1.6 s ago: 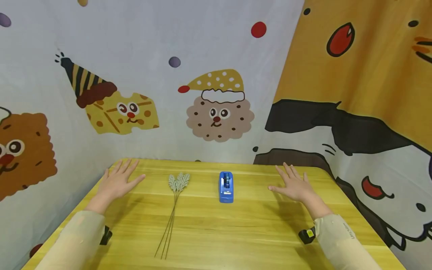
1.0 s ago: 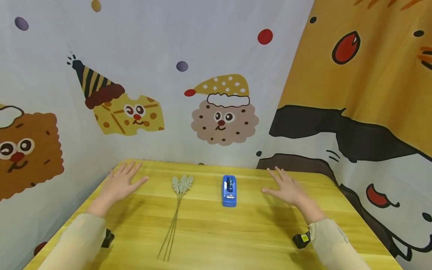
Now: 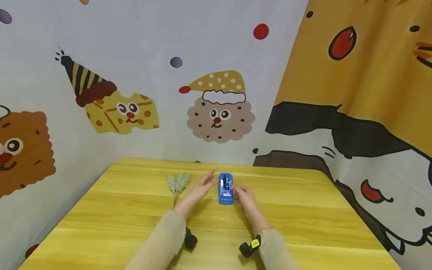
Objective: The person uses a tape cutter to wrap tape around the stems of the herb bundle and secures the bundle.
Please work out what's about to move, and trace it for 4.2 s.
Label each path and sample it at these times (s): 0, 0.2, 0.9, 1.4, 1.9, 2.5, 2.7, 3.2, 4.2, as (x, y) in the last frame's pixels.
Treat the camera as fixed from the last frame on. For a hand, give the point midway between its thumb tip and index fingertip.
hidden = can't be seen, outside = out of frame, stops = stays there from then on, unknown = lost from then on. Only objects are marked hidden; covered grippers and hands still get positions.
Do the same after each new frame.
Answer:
left hand: (216, 175) (221, 178) (225, 182) stops
right hand: (233, 189) (231, 191) (230, 191) (228, 192) (229, 190) (229, 191) (229, 192) (228, 196) (228, 203)

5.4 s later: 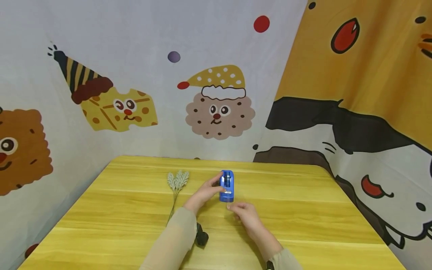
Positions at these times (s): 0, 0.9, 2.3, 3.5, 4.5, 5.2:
strip of clear tape: (228, 200) (228, 206) (229, 209) stops
right hand: (229, 210) (229, 218) (229, 226) stops

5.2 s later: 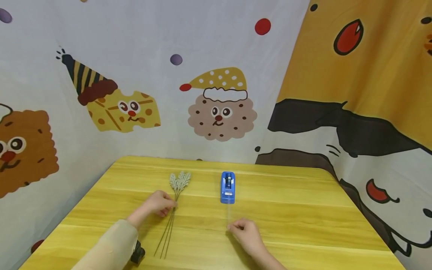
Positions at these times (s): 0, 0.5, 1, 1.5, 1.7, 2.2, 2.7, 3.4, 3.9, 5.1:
pale green herb bundle: (175, 202) (175, 202) (174, 201) (170, 182) (171, 175) (168, 190) (173, 227) (207, 225) (226, 214) (234, 219)
strip of clear tape: (228, 212) (228, 212) (228, 212) (228, 213) (228, 212) (228, 210) (229, 208) (227, 203) (228, 204) (228, 210)
left hand: (175, 207) (173, 211) (172, 209) (170, 189) (168, 182) (158, 197) (163, 230) (198, 228) (219, 217) (225, 222)
right hand: (229, 230) (229, 230) (229, 230) (229, 230) (230, 229) (230, 226) (231, 220) (228, 211) (229, 212) (230, 223)

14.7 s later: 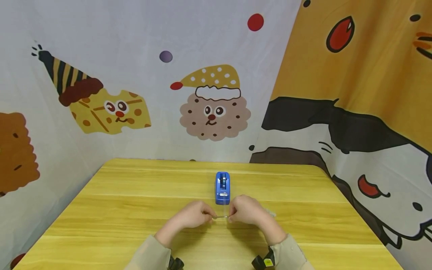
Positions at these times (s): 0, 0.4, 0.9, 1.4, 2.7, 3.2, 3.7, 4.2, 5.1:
pale green herb bundle: (230, 217) (230, 215) (230, 214) (230, 213) (230, 210) (230, 209) (230, 207) stops
left hand: (214, 220) (215, 220) (215, 218) (214, 216) (213, 210) (211, 210) stops
right hand: (231, 222) (230, 221) (231, 219) (231, 217) (230, 214) (231, 212) (231, 211) stops

